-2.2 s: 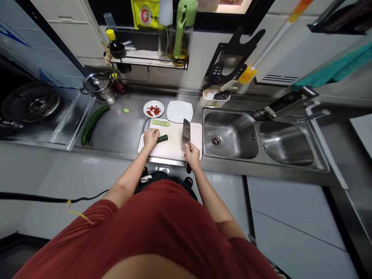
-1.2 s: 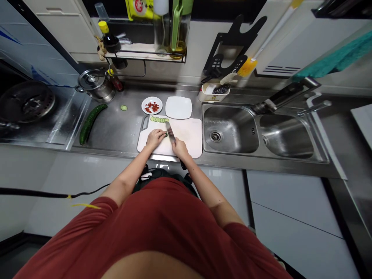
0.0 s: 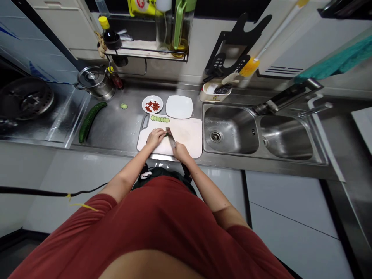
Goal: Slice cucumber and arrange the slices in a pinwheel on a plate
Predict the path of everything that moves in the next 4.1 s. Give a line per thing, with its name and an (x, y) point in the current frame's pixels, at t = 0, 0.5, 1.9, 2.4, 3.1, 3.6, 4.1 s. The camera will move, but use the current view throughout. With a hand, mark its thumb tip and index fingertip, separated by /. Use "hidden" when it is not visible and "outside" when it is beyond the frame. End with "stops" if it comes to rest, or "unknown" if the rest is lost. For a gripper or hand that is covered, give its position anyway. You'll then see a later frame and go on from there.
kitchen knife with black handle: (175, 145) (172, 140) (173, 144) (170, 140) (170, 142) (171, 145) (169, 140)

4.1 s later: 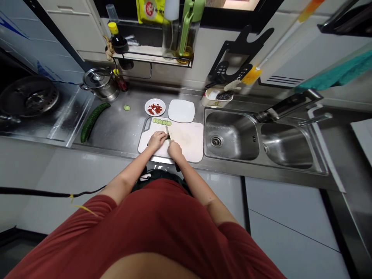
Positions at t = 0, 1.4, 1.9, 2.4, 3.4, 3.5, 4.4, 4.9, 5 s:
kitchen knife with black handle: (170, 143) hidden (172, 145) (172, 146) (172, 146) (173, 147) (175, 153) (181, 150) (183, 148)

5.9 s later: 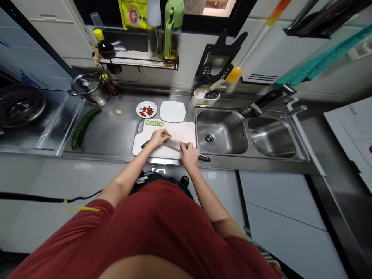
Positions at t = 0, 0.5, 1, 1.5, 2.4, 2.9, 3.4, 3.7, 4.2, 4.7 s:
short cut cucumber: (150, 143) (150, 143) (150, 143) (150, 143) (131, 133) stops
round cucumber slice: (169, 137) (162, 126) (164, 125) (163, 125) (163, 125) (163, 125) (163, 125) (163, 125) (164, 125) (161, 133)
left hand: (169, 137)/(169, 136) (161, 126)/(161, 125) (162, 123)/(164, 124) (157, 129)/(157, 128) (135, 129)/(132, 127) (135, 132)/(130, 129) (136, 128)/(132, 124) (159, 129)/(159, 125) (164, 126)/(164, 124) (161, 132)/(163, 129)

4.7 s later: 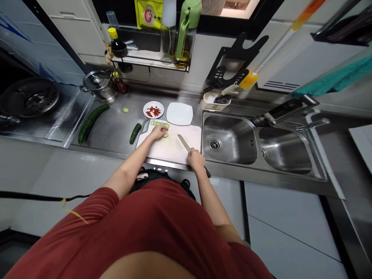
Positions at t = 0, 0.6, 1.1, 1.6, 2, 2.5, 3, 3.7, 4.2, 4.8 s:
kitchen knife with black handle: (189, 150) (189, 150) (181, 153) (176, 153) (175, 153) (175, 153) (174, 152) (174, 151) (174, 151) (177, 155)
left hand: (165, 133)/(168, 131) (165, 135)/(166, 133) (163, 140)/(164, 135) stops
right hand: (190, 153)/(191, 152) (190, 153)/(191, 152) (182, 156)/(182, 154) (178, 156)/(177, 155) (178, 157)/(176, 156) (177, 156)/(175, 155) (177, 155)/(175, 153) (176, 155)/(175, 153) (176, 154)/(175, 153) (179, 159)/(178, 157)

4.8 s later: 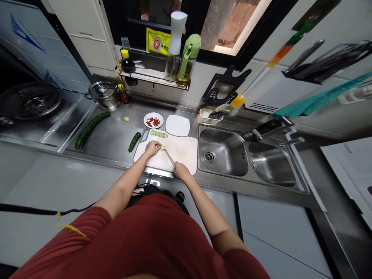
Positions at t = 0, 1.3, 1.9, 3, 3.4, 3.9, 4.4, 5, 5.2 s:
kitchen knife with black handle: (174, 164) (179, 165) (186, 163) (186, 162) (185, 162) (186, 162) (185, 162) (175, 163) (173, 162)
round cucumber slice: (163, 147) (163, 148) (159, 143) (153, 137) stops
round cucumber slice: (166, 136) (166, 136) (166, 136) (166, 136) (166, 136) (166, 136) (162, 146) stops
left hand: (160, 147)/(161, 146) (163, 149)/(162, 145) (157, 143)/(158, 142) (150, 135)/(152, 135) (165, 137)/(166, 134) (164, 137)/(166, 135) (160, 145)/(161, 144) stops
right hand: (176, 169)/(175, 167) (180, 166)/(180, 165) (187, 165)/(188, 162) (187, 164)/(187, 162) (187, 164)/(187, 162) (187, 165)/(186, 162) (186, 165)/(187, 162) (177, 166)/(175, 163) (175, 165)/(173, 162)

